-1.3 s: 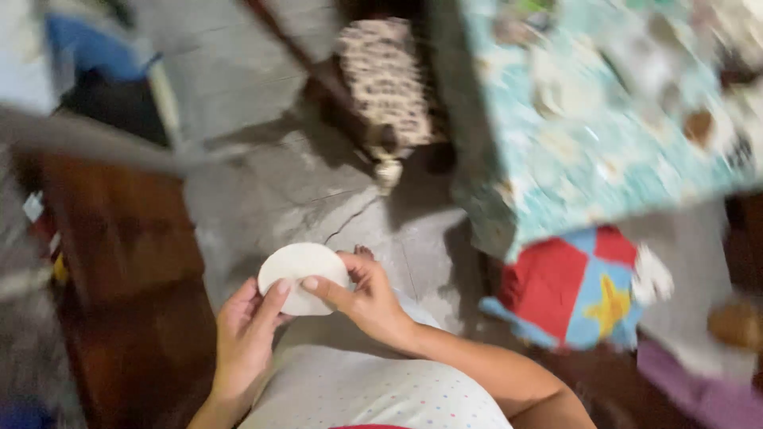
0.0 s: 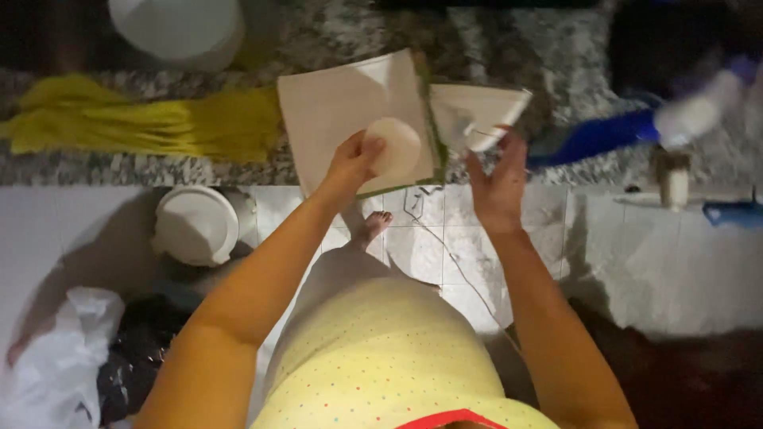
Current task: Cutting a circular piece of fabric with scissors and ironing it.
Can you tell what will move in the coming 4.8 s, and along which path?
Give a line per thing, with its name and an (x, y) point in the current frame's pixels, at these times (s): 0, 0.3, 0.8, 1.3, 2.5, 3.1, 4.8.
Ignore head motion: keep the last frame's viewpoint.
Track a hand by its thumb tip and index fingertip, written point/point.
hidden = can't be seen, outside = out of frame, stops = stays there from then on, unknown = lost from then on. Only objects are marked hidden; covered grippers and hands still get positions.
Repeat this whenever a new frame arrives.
white clothes iron: (477, 116) (478, 78) (365, 148) (359, 133) (385, 149) hidden (391, 166)
iron's power cord with plug: (459, 268) (459, 268) (459, 268) (459, 268) (459, 268) (489, 297) (444, 275)
left hand: (386, 139)/(370, 133) (349, 159)/(340, 128) (296, 171)/(288, 159) (296, 180)/(296, 167) (384, 235)/(388, 224) (543, 353)/(541, 343) (520, 347)/(520, 338)
right hand: (470, 156)/(503, 132) (459, 109)/(484, 83) (351, 143)/(375, 132) (344, 119)/(368, 122) (396, 146)/(395, 133) outside outside

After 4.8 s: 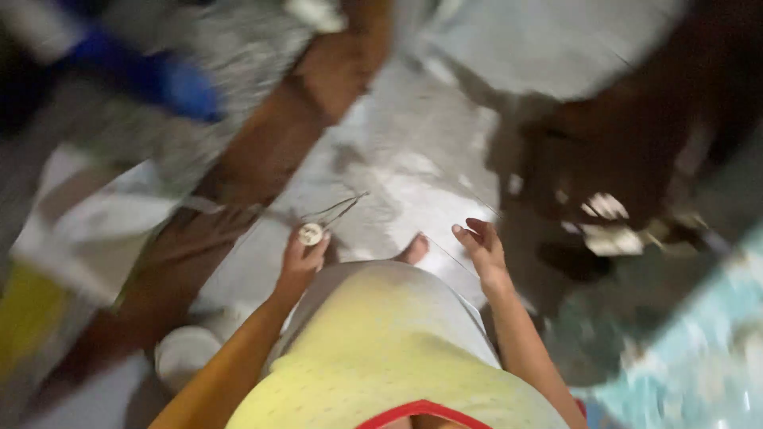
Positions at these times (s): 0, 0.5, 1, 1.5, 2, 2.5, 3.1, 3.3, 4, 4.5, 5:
round white fabric piece: hidden hidden hidden hidden (135, 208) (135, 208) (127, 217) (181, 222) (457, 307) outside outside
white clothes iron: (101, 226) (101, 226) (69, 228) (83, 205) (59, 102) (140, 114) (140, 114) (140, 114) (140, 114) hidden hidden
iron's power cord with plug: (317, 230) (114, 296) outside (89, 296) (143, 231) (209, 239) (219, 188) (219, 188) hidden hidden hidden
left hand: (327, 239)/(324, 232) (184, 282)/(188, 275) (43, 304)/(40, 308) (137, 298)/(137, 279) (171, 237)/(161, 218) (225, 236)/(225, 234) (197, 284)/(190, 286) (189, 274)/(194, 268) (492, 339)/(490, 329) (645, 408)/(639, 385) outside
right hand: (456, 226)/(470, 222) (129, 303)/(140, 274) (39, 235)/(29, 220) (38, 217)/(55, 192) (65, 156)/(25, 133) (149, 177)/(143, 155) (91, 223)/(98, 216) (147, 220)/(156, 212) (504, 367)/(516, 340) outside outside

